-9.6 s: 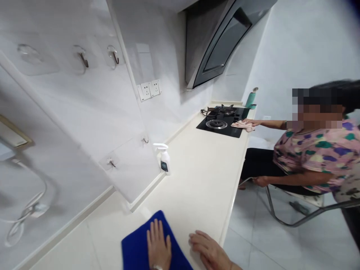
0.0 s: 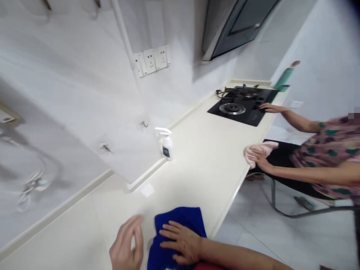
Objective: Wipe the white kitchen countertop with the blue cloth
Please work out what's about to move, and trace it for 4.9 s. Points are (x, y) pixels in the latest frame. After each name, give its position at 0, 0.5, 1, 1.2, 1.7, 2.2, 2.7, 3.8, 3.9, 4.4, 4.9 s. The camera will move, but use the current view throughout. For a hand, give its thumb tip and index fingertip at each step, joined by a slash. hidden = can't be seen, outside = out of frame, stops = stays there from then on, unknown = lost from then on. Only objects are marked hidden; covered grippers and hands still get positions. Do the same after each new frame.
blue cloth: (177, 237) (229, 181) (216, 208) (204, 230) (182, 254) (224, 189) (219, 203) (210, 200) (218, 188) (203, 179) (172, 216)
right hand: (176, 263)/(161, 247) (222, 182)/(220, 172) (210, 206)/(212, 193) (196, 230)/(195, 212) outside/(165, 248) (222, 194)/(214, 183) (214, 208)/(209, 193) (200, 198)/(197, 185) (210, 187)/(210, 175) (189, 176)/(192, 166) (156, 224)/(155, 203)

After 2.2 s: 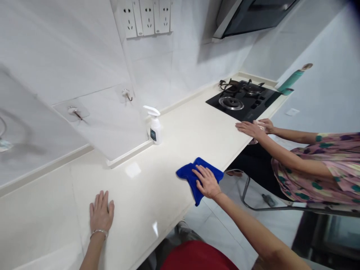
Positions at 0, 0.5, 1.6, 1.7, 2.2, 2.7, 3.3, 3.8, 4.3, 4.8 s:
blue cloth: (200, 178) (192, 189) (184, 185) (194, 176) (182, 166) (145, 195) (145, 197) (151, 222) outside outside
left hand: (111, 202)/(106, 192) (111, 202)/(106, 193) (110, 202)/(106, 193) (110, 202)/(106, 193) (110, 204)/(106, 193) (106, 204)/(105, 194) (138, 201)/(139, 188) (145, 235)/(140, 219) outside (97, 267)/(85, 254)
right hand: (196, 182)/(191, 171) (186, 193)/(185, 179) (176, 183)/(176, 171) (187, 174)/(190, 163) (170, 162)/(175, 153) (128, 201)/(130, 182) (151, 187)/(146, 177) (157, 207)/(152, 194) (120, 246)/(107, 237) (179, 202)/(176, 192)

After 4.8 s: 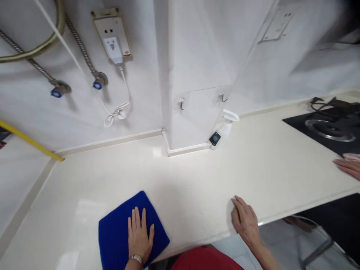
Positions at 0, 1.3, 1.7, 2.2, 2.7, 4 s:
blue cloth: (132, 232) (147, 153) (152, 175) (187, 210) (143, 235) (126, 197)
left hand: (151, 223)/(145, 208) (162, 150)/(158, 143) (168, 172)/(163, 162) (204, 206)/(197, 191) (153, 226)/(148, 210) (143, 185)/(134, 178)
right hand: (233, 211)/(232, 199) (230, 204)/(230, 191) (231, 205)/(231, 192) (230, 205)/(232, 192) (229, 208)/(232, 195) (231, 207)/(231, 195)

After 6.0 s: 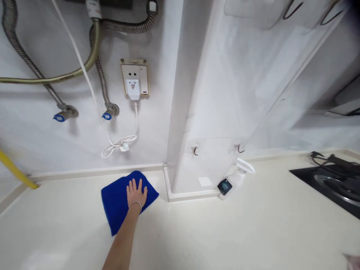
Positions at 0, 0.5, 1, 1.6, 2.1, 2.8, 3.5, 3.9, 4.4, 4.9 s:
blue cloth: (127, 199) (145, 191) (146, 236) (189, 259) (208, 228) (199, 240) (115, 252) (116, 257) outside outside
left hand: (146, 188)/(140, 180) (162, 188)/(161, 179) (168, 235)/(166, 216) (215, 269)/(210, 239) (236, 234)/(224, 212) (222, 251)/(216, 227) (137, 243)/(134, 224) (140, 247)/(134, 228) outside/(184, 252) outside

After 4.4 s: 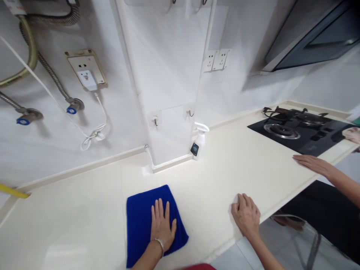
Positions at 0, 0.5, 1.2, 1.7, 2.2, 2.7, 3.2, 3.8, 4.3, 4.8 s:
blue cloth: (154, 224) (196, 209) (192, 185) (188, 180) (160, 197) (130, 208) (156, 227) (191, 215) (196, 213) (194, 218)
left hand: (173, 220)/(168, 203) (222, 220)/(215, 199) (208, 183)/(201, 172) (202, 177)/(196, 167) (173, 191)/(170, 180) (146, 197)/(139, 188) (175, 221)/(168, 206) (213, 216)/(203, 198) (192, 207)/(193, 193) (188, 215)/(186, 201)

